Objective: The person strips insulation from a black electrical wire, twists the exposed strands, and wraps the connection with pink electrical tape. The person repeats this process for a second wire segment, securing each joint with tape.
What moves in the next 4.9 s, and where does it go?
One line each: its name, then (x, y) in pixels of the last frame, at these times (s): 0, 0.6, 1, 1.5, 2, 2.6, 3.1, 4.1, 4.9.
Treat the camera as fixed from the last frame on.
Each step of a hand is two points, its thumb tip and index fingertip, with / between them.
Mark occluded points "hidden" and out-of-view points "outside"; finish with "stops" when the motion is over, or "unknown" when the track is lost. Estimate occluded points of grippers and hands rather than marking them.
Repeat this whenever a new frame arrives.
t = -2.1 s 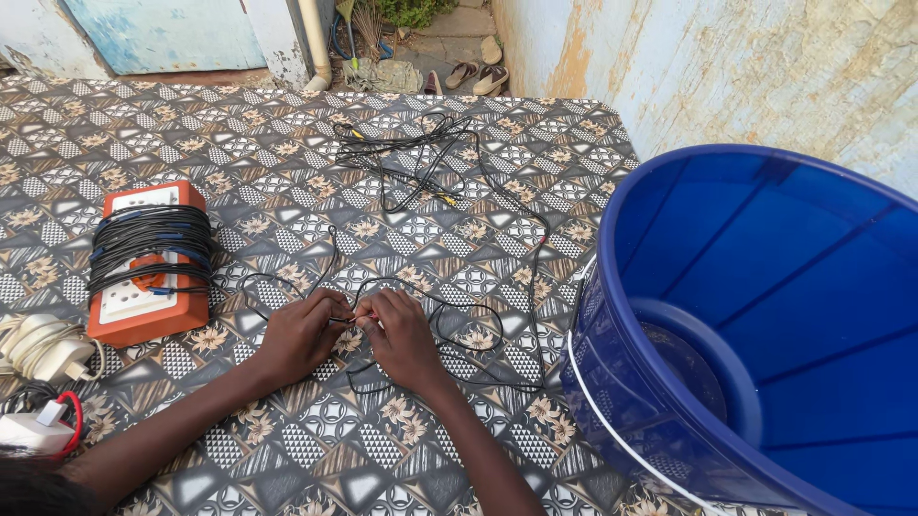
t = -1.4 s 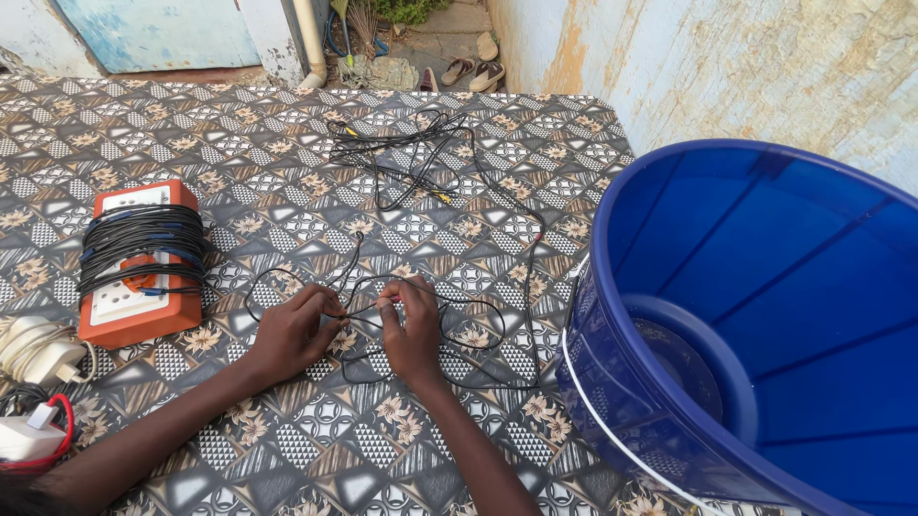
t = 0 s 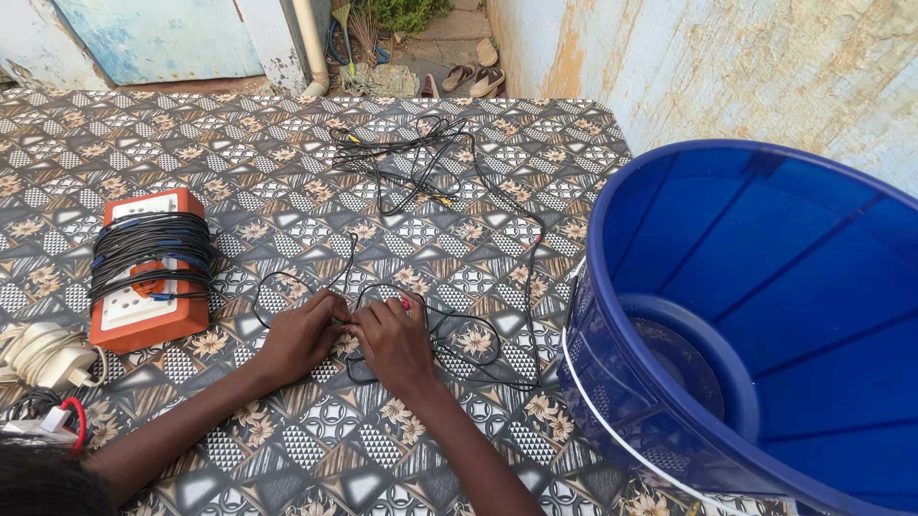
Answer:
right hand: (352, 330)/(359, 318) (361, 323)/(368, 317) (369, 319)/(372, 304) (359, 335)/(352, 321) (350, 328)/(354, 321) (357, 324)/(364, 315) (361, 322)/(367, 315) (362, 323)/(368, 320) (357, 337)/(359, 314)

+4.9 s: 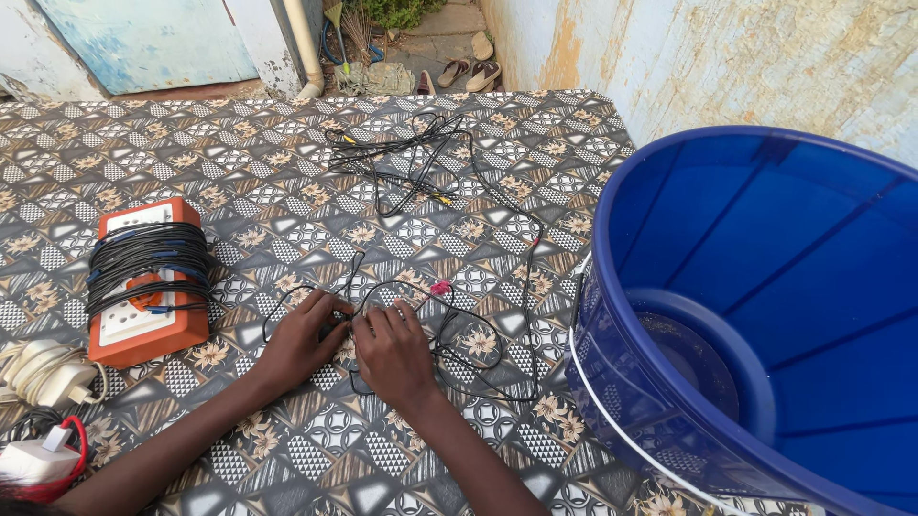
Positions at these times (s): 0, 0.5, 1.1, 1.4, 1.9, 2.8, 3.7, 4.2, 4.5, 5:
black earphone cable with pink earbuds: (390, 315) (394, 319) (395, 320) (395, 319) (395, 319) (396, 317) (403, 312) (404, 314) (400, 312) (412, 308)
right hand: (359, 343)/(361, 319) (356, 336)/(362, 320) (358, 335)/(366, 327) (358, 332)/(367, 325) (360, 330)/(368, 324) (376, 315)/(380, 311) (396, 312)/(402, 318) (396, 311)/(403, 315) (350, 341)/(351, 311) (367, 336)/(363, 323)

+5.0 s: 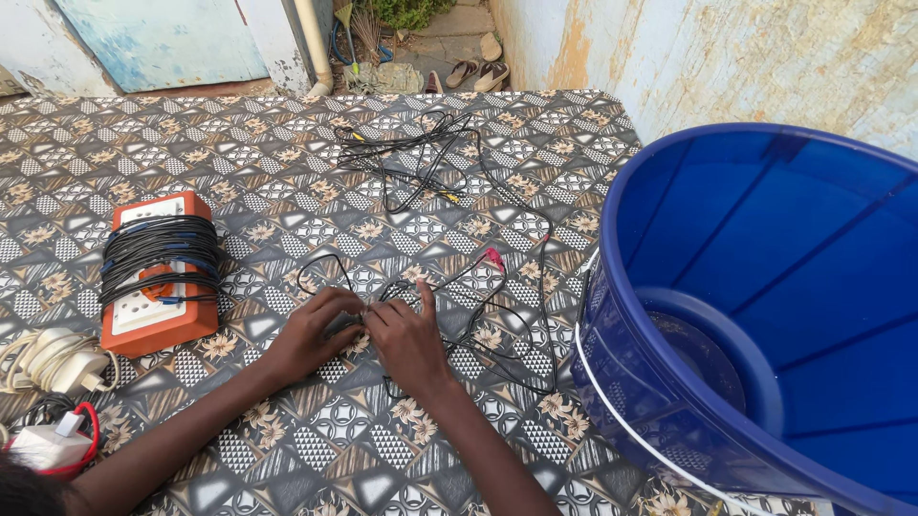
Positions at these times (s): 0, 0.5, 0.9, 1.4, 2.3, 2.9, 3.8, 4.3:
black earphone cable with pink earbuds: (419, 305) (414, 302) (416, 303) (414, 306) (416, 300) (433, 292) (437, 295) (439, 297)
left hand: (357, 334)/(360, 308) (332, 315)/(322, 297) (284, 264)/(289, 268) (247, 257)/(247, 251) (265, 248)/(265, 238) (374, 340)/(376, 305) (371, 345)/(371, 332) (373, 346)/(376, 330)
right hand: (374, 332)/(370, 319) (379, 328)/(374, 321) (375, 334)/(377, 327) (375, 335)/(384, 328) (386, 334)/(393, 331) (386, 341)/(387, 329) (384, 339)/(390, 330) (383, 340)/(399, 336)

